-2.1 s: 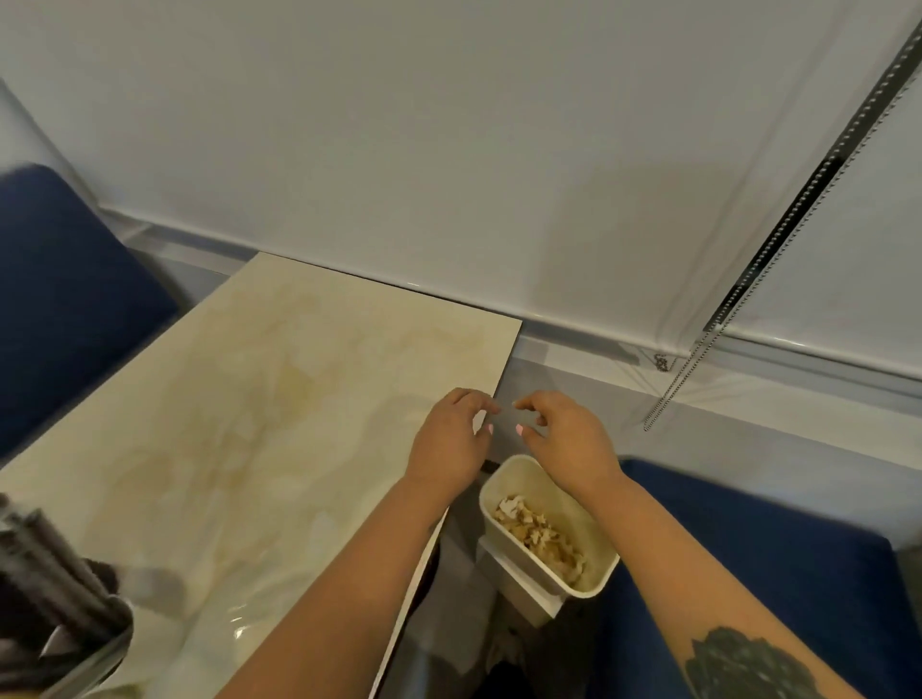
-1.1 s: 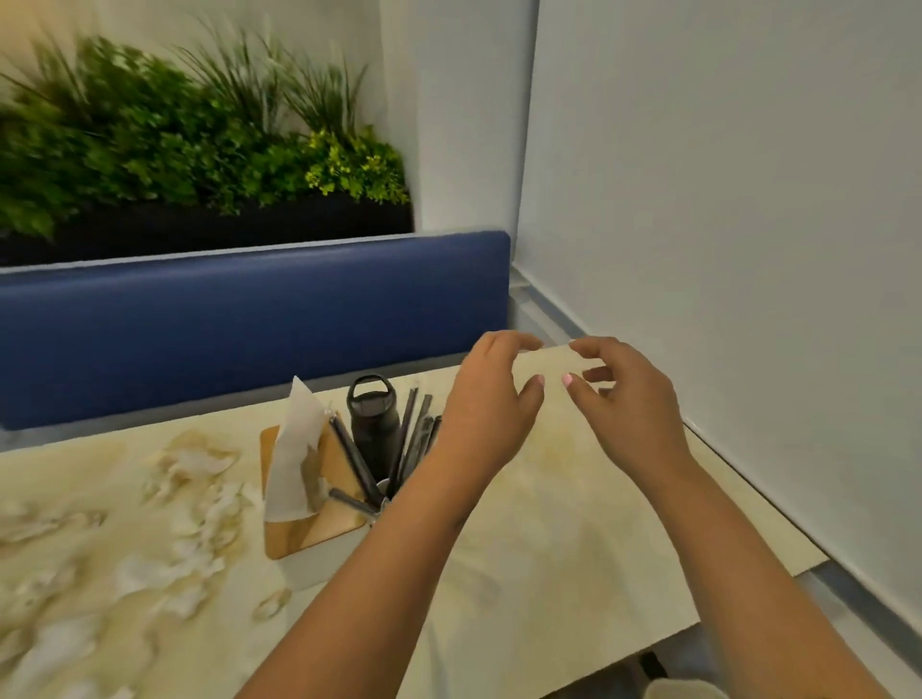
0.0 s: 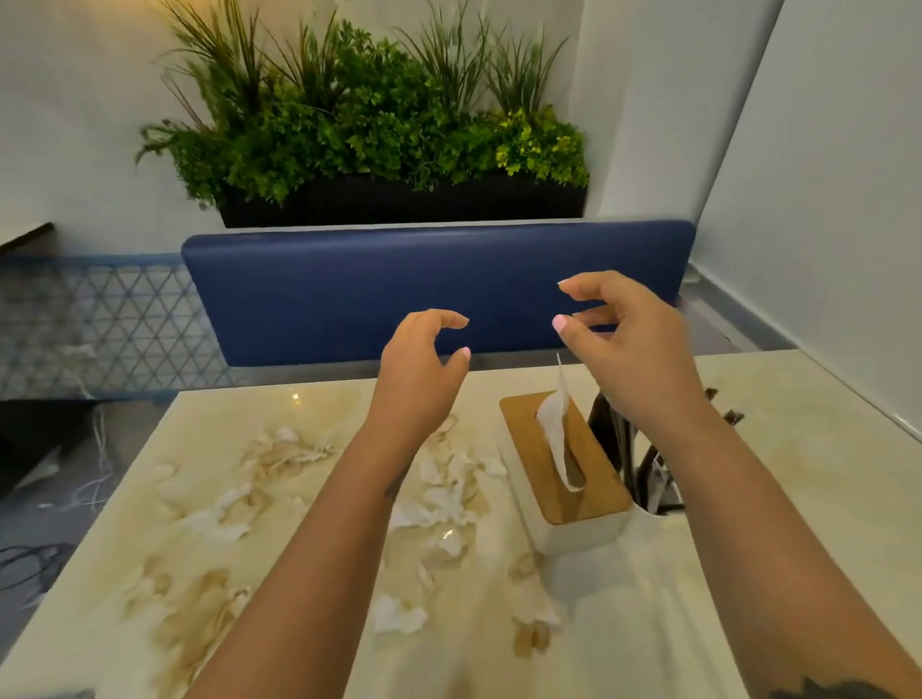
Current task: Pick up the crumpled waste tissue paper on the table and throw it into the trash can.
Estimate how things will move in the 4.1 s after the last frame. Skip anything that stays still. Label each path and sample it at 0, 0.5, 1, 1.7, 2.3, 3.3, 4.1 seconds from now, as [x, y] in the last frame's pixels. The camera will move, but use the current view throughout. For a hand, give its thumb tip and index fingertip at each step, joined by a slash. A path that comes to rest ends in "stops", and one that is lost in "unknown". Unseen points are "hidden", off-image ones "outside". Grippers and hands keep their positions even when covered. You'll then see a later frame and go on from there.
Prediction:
small stained white tissue: [530, 584] [530, 584] [530, 584] [586, 611] [642, 639] outside hidden
small brown-stained tissue wad: [533, 636] [533, 636] [533, 636] [610, 652] [682, 668] outside hidden
left hand: [465, 340]/[465, 313] [452, 442]/[457, 417] [504, 546]/[523, 529] [513, 564]/[536, 566] [642, 635]/[659, 634] outside outside
right hand: [559, 311]/[562, 277] [500, 449]/[501, 426] [541, 587]/[529, 566] [545, 662]/[526, 634] [697, 676]/[678, 660] outside outside

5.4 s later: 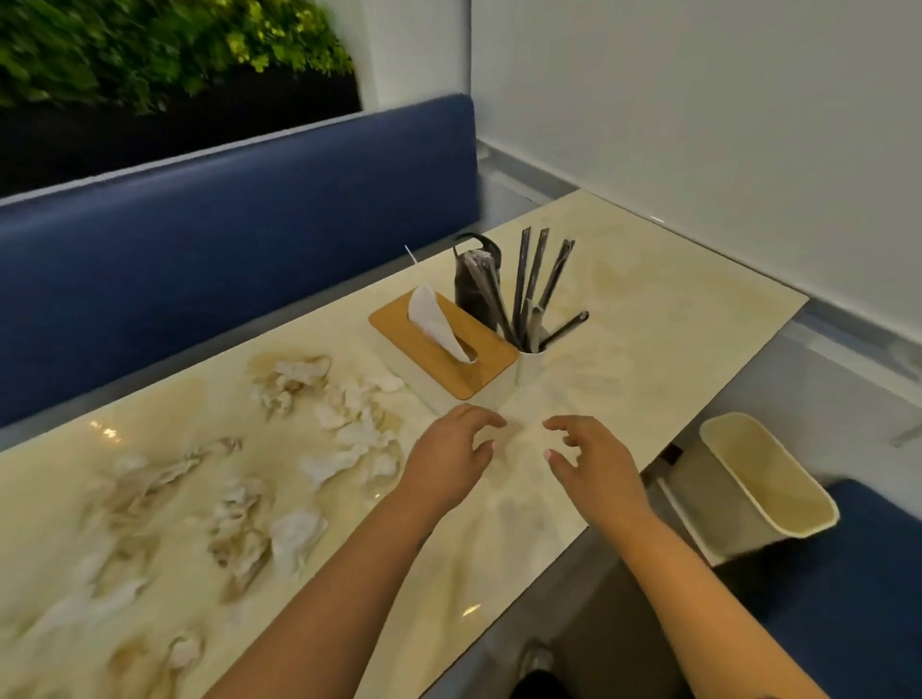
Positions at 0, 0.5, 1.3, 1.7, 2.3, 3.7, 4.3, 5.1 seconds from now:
small white tissue scrap: [377, 491] [373, 515] [365, 551] [360, 535] [362, 509] [793, 406] [796, 415] hidden
small crumpled tissue piece: [383, 463] [383, 463] [383, 463] [376, 503] [393, 483] [862, 418] [904, 431] hidden
left hand: [491, 439]/[505, 420] [376, 536]/[378, 504] [336, 561]/[359, 547] [340, 541]/[352, 532] [345, 514]/[357, 507] [795, 398]/[804, 399] [795, 400]/[817, 402] [797, 387]/[816, 386]
right hand: [547, 447]/[542, 421] [431, 475]/[419, 451] [369, 506]/[345, 483] [380, 497]/[370, 493] [400, 479]/[389, 481] [863, 421]/[865, 414] [909, 432]/[909, 427] [874, 428]/[862, 422]

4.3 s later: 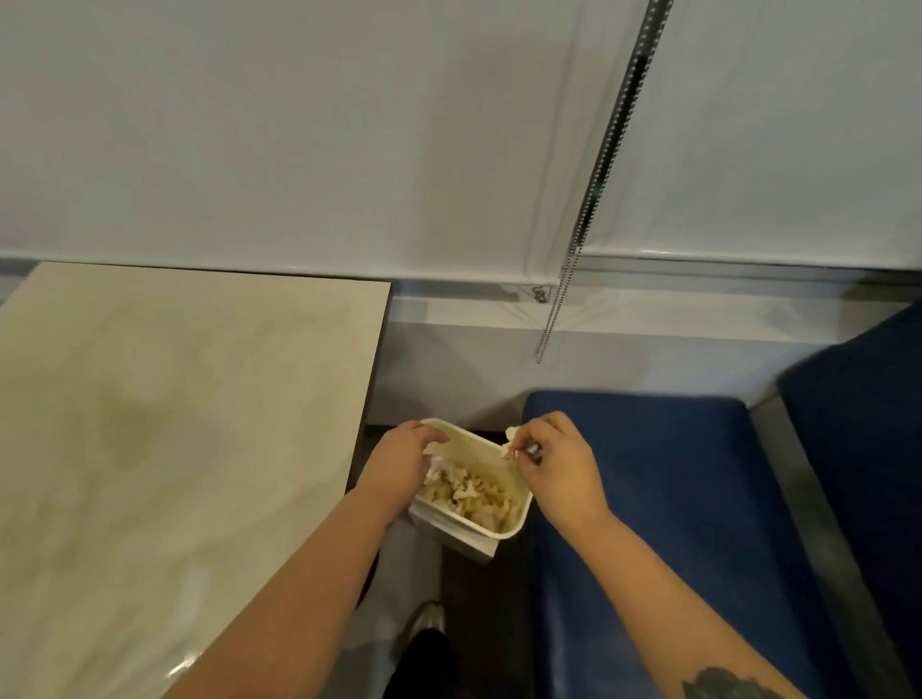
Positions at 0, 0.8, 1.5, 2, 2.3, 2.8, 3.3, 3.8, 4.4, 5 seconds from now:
left hand: [424, 455]/[445, 437] [416, 442]/[433, 422] [355, 473]/[369, 444] [177, 646]/[188, 595] outside outside outside outside unknown
right hand: [517, 450]/[513, 450] [497, 444]/[486, 442] [419, 460]/[403, 439] [236, 610]/[216, 583] outside unknown

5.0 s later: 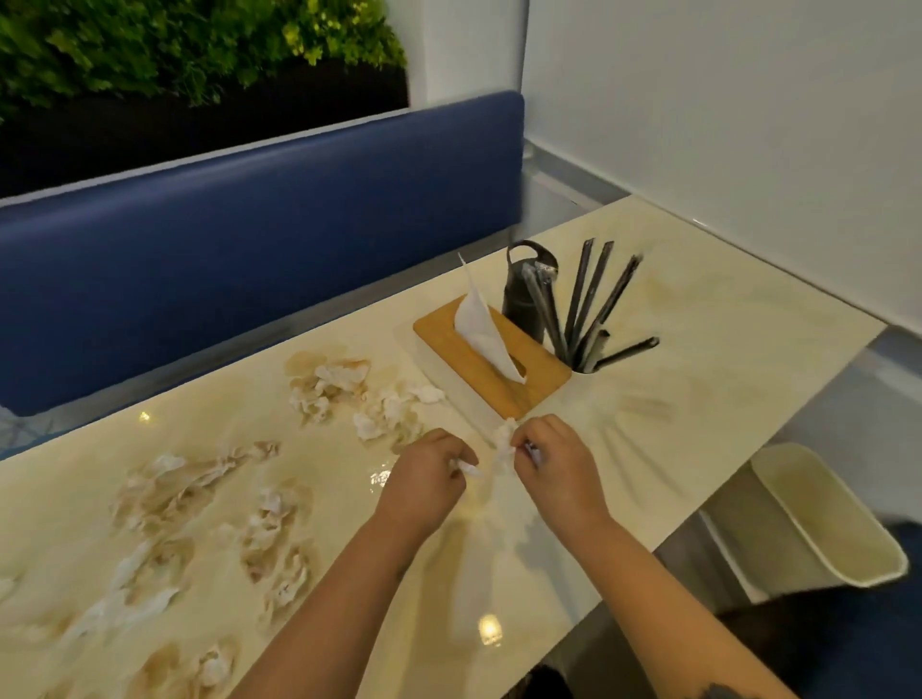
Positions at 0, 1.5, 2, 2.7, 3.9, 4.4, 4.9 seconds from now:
crumpled white tissue: [465, 467] [912, 457] [892, 475] hidden hidden hidden hidden
long white tissue piece: [510, 442] outside outside [921, 471] hidden hidden hidden
left hand: [448, 476]/[474, 468] [908, 447]/outside [885, 450]/[906, 452] [884, 432]/[907, 434] outside [810, 280]/[825, 253] [479, 337]/[490, 308]
right hand: [524, 456]/[517, 451] outside outside outside outside [832, 291]/[847, 260] [516, 332]/[514, 307]

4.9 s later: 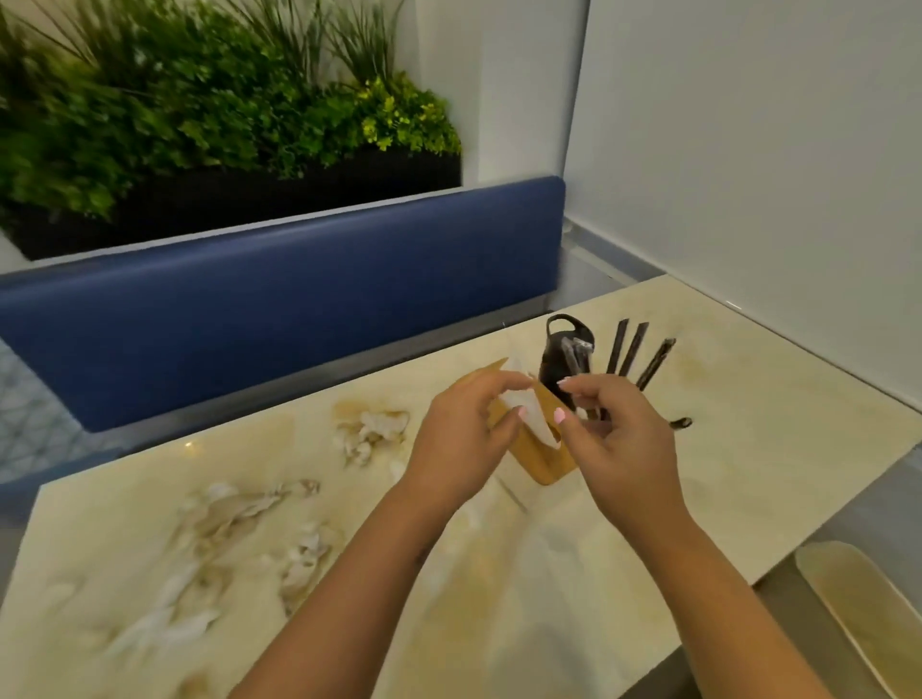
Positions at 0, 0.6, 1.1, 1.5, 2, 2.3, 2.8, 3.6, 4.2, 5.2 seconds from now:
crumpled lightly stained tissue: [432, 469] [432, 469] [442, 473] [435, 469] [382, 457] [376, 456] [375, 467] [424, 477] [581, 505] outside
small white tissue shred: [464, 448] [464, 448] [464, 448] [464, 448] [448, 463] [438, 472] [420, 488] [464, 496] [627, 533] outside
left hand: [524, 405]/[535, 380] [412, 462]/[419, 433] [444, 481]/[443, 453] [423, 465]/[432, 456] [386, 460]/[393, 447] [379, 462]/[385, 449] [379, 473]/[386, 458] [428, 495]/[435, 482] [581, 535]/[593, 518] outside
right hand: [558, 404]/[558, 383] [472, 431]/[470, 411] [462, 423]/[460, 403] [453, 431]/[448, 417] [457, 455]/[438, 437] [461, 460]/[449, 449] [420, 498]/[421, 485] [461, 495]/[456, 492] [618, 532]/[616, 527] outside

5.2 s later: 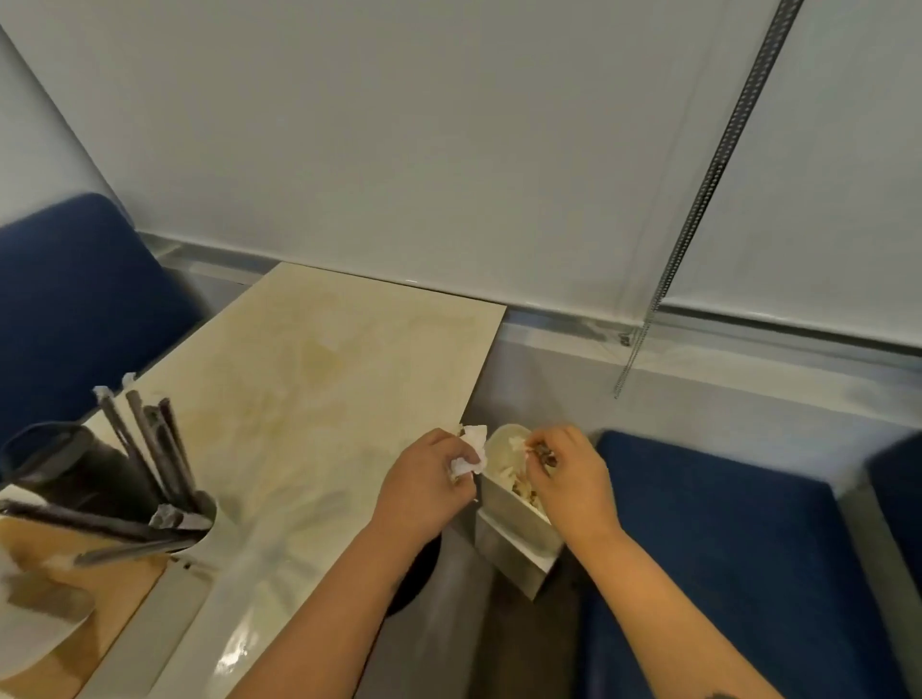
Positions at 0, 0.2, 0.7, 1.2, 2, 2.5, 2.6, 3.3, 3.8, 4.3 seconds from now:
crumpled lightly stained tissue: [470, 450] [507, 438] [553, 415] [537, 424] hidden hidden hidden hidden hidden hidden
small white tissue shred: [530, 450] [571, 437] [610, 412] [589, 411] hidden hidden hidden hidden hidden hidden
left hand: [468, 479]/[479, 465] [504, 465]/[516, 450] [551, 434]/[561, 424] [537, 424]/[549, 417] [536, 388]/[546, 380] [501, 360]/[509, 348] [484, 357]/[491, 344] [205, 392]/[206, 368] outside outside
right hand: [528, 454]/[527, 446] [571, 444]/[568, 437] [614, 419]/[611, 411] [592, 413]/[589, 406] [564, 391]/[560, 379] [530, 358]/[524, 340] [513, 353]/[506, 335] [241, 377]/[226, 354] outside outside

